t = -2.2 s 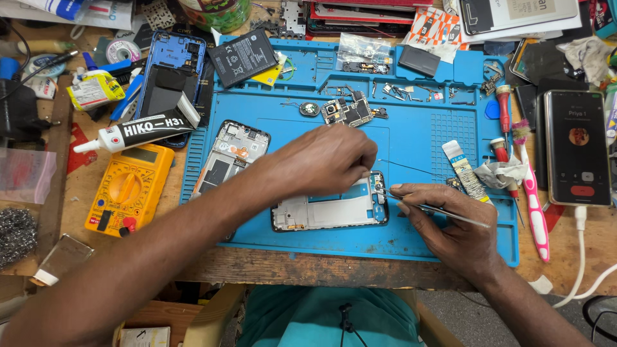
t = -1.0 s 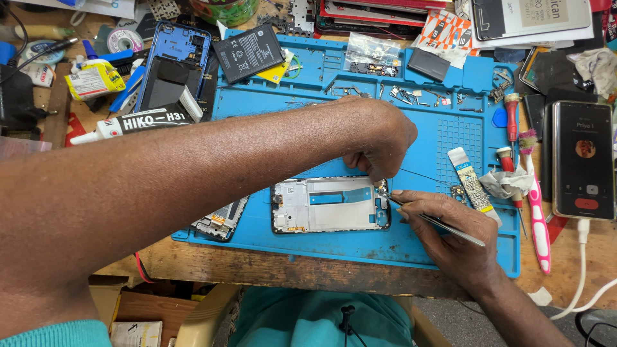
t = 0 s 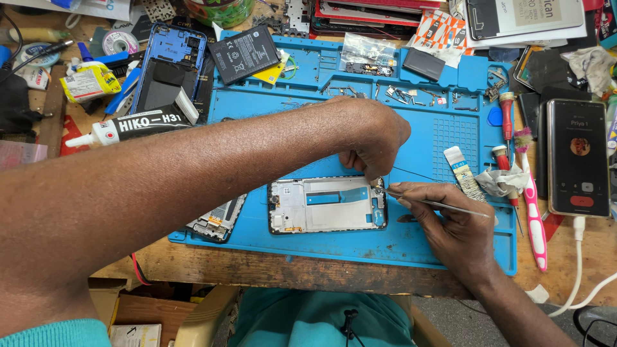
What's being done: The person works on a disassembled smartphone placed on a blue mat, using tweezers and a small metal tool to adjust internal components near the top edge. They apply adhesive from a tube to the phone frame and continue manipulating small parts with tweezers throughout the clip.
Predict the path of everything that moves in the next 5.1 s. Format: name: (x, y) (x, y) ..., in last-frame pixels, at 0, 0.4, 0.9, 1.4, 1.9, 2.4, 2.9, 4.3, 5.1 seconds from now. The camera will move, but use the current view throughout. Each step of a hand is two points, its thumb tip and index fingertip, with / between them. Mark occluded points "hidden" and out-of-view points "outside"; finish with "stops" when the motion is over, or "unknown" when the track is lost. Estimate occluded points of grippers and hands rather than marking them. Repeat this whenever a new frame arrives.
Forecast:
flat silver metal tool (scalpel handle): (436, 203) (438, 191) (436, 200) (439, 200) (438, 202) (438, 204) (441, 202) (436, 206) (435, 206)
left hand: (358, 175)/(355, 172) (359, 176)/(357, 170) (361, 174)/(356, 166) (365, 183)/(372, 181) (375, 181)/(378, 179) (374, 180)/(374, 181) (380, 180)/(375, 181) stops

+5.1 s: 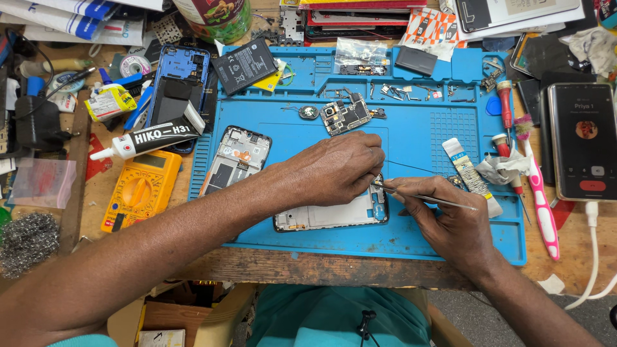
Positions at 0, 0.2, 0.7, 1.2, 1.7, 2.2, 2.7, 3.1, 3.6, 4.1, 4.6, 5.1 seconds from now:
flat silver metal tool (scalpel handle): (429, 199) (429, 198) (435, 196) (435, 195) (439, 193) (447, 190) (432, 209) (426, 206) (432, 188) (429, 170) (428, 163) (432, 156)
left hand: (374, 177)/(367, 176) (373, 176)/(365, 177) (370, 176)/(365, 175) (370, 175)/(365, 175) (369, 175)/(365, 175) (369, 175)/(368, 173) (353, 236)/(368, 202) (352, 242)/(367, 207) (355, 239)/(368, 198) (363, 236)/(369, 192) (368, 234)/(370, 192) (372, 237)/(371, 192)
right hand: (403, 201)/(399, 188) (403, 201)/(399, 189) (407, 197)/(401, 187) (407, 198)/(402, 188) (409, 195)/(408, 186) (413, 191)/(412, 179) (405, 206)/(398, 193) (402, 206)/(394, 192) (405, 196)/(398, 183) (409, 181)/(404, 172) (408, 174)/(403, 167) (413, 164)/(409, 155)

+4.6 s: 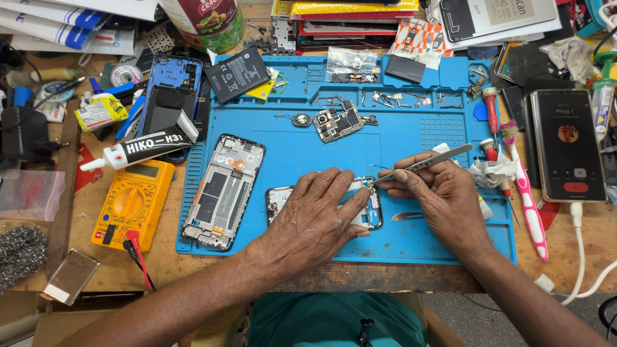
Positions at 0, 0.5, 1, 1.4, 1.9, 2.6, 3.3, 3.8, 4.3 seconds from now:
flat silver metal tool (scalpel handle): (421, 164) (426, 157) (457, 138) (429, 141) stops
left hand: (364, 234)/(365, 192) (368, 237)/(366, 193) (360, 230)/(356, 181) (350, 240)/(352, 185) (349, 240)/(351, 186) (348, 239)/(349, 186) (341, 219)/(349, 214) (300, 305)/(310, 299) (283, 309)/(287, 301)
right hand: (402, 175)/(397, 167) (406, 164)/(402, 155) (437, 152)/(449, 120) (410, 193)/(395, 175) (398, 205)/(373, 188) (394, 200)/(374, 184) (464, 210)/(459, 191) (407, 205)/(391, 185) (402, 191)/(384, 177)

